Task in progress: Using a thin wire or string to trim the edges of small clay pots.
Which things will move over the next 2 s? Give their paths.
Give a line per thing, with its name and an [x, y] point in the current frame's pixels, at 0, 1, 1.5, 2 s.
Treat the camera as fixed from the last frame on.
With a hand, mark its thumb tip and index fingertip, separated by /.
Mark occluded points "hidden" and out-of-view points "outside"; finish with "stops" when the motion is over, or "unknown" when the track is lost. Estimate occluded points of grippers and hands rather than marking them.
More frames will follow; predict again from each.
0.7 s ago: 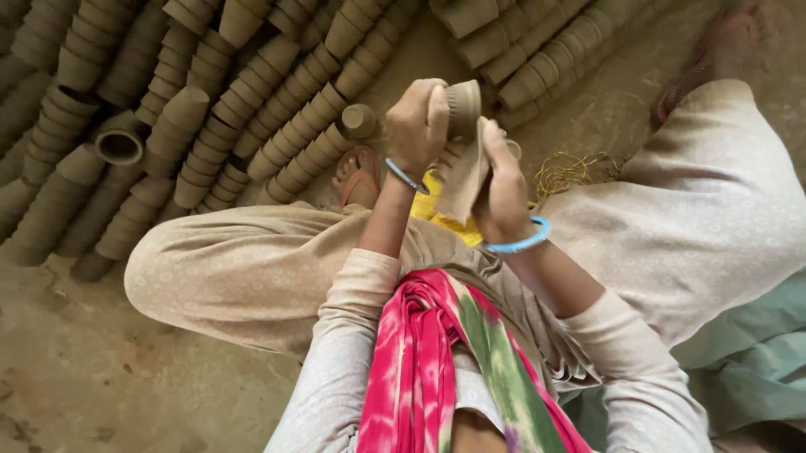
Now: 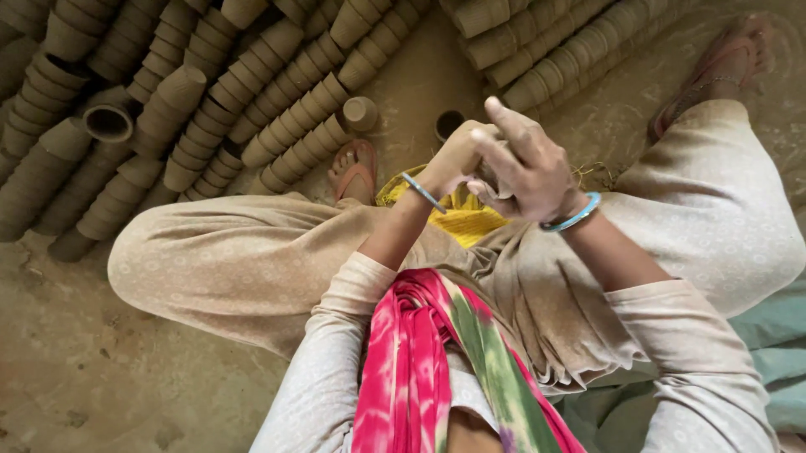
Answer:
small clay cup: [492, 171] [493, 162] [500, 161] [470, 103]
beige sanding sheet: hidden hidden [520, 135] [474, 174]
left hand: [505, 146]/[512, 144] [489, 137]/[515, 124] [484, 118]/[504, 135] [449, 92]/[448, 81]
right hand: [468, 182]/[469, 135] [455, 176]/[466, 118] [543, 98]/[515, 90] [512, 117]/[480, 107]

